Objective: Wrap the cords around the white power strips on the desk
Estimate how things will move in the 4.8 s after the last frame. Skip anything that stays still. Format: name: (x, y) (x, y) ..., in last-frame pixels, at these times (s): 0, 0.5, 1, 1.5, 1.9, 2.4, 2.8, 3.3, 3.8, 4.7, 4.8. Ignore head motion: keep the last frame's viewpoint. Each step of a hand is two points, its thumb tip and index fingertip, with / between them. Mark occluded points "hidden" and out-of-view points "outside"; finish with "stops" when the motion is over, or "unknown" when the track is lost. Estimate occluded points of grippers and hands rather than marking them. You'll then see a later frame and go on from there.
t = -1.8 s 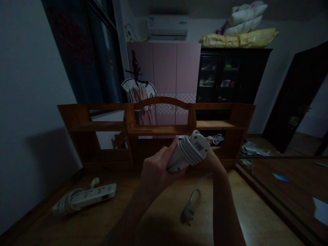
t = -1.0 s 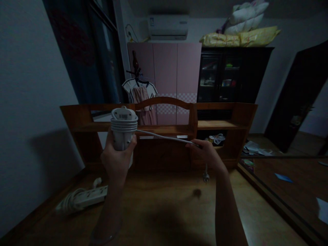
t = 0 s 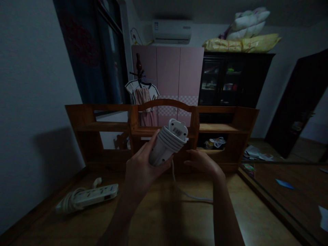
white power strip with grey cord: (168, 143) (173, 144) (163, 141) (175, 151) (189, 178) (213, 203) (200, 174) (188, 151) (181, 146) (184, 147) (184, 147)
left hand: (170, 157)/(159, 131) (174, 158)/(163, 133) (165, 150)/(154, 134) (170, 163)/(170, 143) (184, 191)/(192, 166) (203, 222)/(207, 183) (194, 192)/(196, 159) (187, 164)/(178, 142) (181, 158)/(171, 141) (184, 159)/(171, 140) (184, 160)/(172, 141)
right hand: (186, 163)/(186, 153) (174, 161)/(169, 157) (187, 154)/(188, 159) (186, 154)/(187, 158) (192, 155)/(201, 162) (196, 155)/(202, 166) (198, 155)/(195, 153) (188, 153)/(184, 151) (181, 156)/(194, 132) (184, 156)/(189, 140) (184, 155)/(189, 141)

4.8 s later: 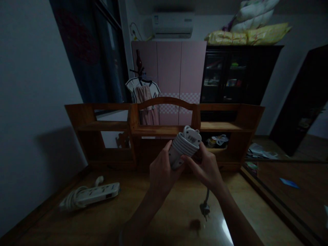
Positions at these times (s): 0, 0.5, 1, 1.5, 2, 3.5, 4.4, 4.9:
white power strip with grey cord: (184, 148) (184, 147) (184, 146) (183, 147) (175, 145) (207, 192) (180, 146) (177, 145)
left hand: (183, 161)/(171, 141) (183, 160)/(171, 139) (183, 160)/(172, 140) (183, 159)/(171, 140) (177, 155)/(167, 138) (197, 198)/(204, 181) (184, 158)/(172, 143) (181, 157)/(170, 141)
right hand: (183, 157)/(189, 141) (183, 156)/(187, 144) (183, 155)/(186, 143) (183, 154)/(187, 145) (183, 158)/(182, 155) (211, 171)/(209, 169) (187, 161)/(182, 157) (189, 156)/(183, 150)

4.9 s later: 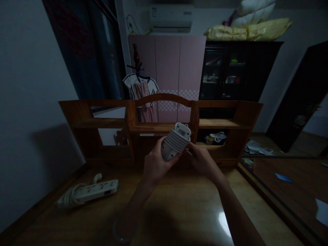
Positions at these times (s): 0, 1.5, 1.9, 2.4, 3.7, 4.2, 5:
white power strip with grey cord: (175, 142) (172, 151) (184, 156) (221, 186) (238, 190) (235, 185) (246, 196)
left hand: (179, 154)/(168, 137) (173, 161)/(169, 153) (193, 167)/(184, 157) (237, 220)/(219, 188) (182, 204)/(185, 203) (179, 200)/(184, 200) (173, 194)/(176, 193)
right hand: (187, 152)/(181, 147) (180, 167)/(177, 157) (191, 170)/(192, 153) (217, 198)/(239, 180) (230, 182)/(240, 173) (229, 180)/(236, 174) unknown

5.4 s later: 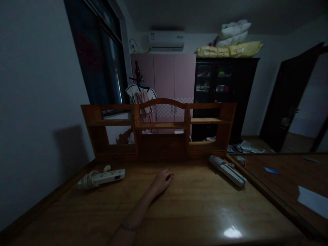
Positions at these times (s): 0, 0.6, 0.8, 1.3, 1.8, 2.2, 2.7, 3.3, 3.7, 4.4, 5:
white power strip with cream cord: (102, 178) (102, 178) (102, 178) (104, 177) (106, 175) (141, 172) (172, 178) (169, 171) (170, 170) (168, 165) (165, 170)

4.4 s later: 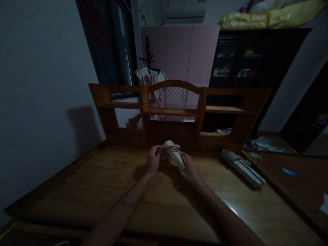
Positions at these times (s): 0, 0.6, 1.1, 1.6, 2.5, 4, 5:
white power strip with cream cord: (175, 154) (172, 158) (175, 154) (181, 151) (176, 154) (174, 154) (179, 154)
left hand: (162, 149)/(163, 148) (160, 148)/(159, 146) (160, 147)/(161, 143) (172, 157)/(169, 152) (163, 150)/(164, 149) (152, 146)/(154, 141) (157, 148)/(160, 152)
right hand: (181, 168)/(181, 153) (183, 168)/(180, 157) (183, 167)/(183, 153) (183, 162)/(185, 157) (179, 164)/(180, 160) (182, 167)/(180, 152) (185, 166)/(184, 152)

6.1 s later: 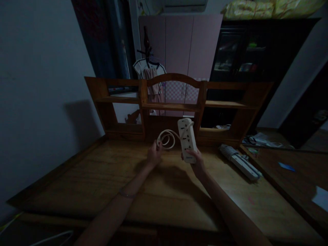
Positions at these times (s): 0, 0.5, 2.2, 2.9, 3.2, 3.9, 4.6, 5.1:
white power strip with cream cord: (188, 140) (194, 142) (130, 234) outside outside outside (148, 190) (163, 193)
left hand: (162, 145)/(162, 145) (173, 158)/(175, 154) (135, 240)/(148, 226) unknown
right hand: (189, 151)/(186, 146) (194, 147)/(191, 146) (184, 202)/(183, 188) (210, 123)/(212, 127) (227, 117)/(231, 117) (211, 91)/(210, 97) (192, 120)/(194, 128) (186, 142)/(186, 138)

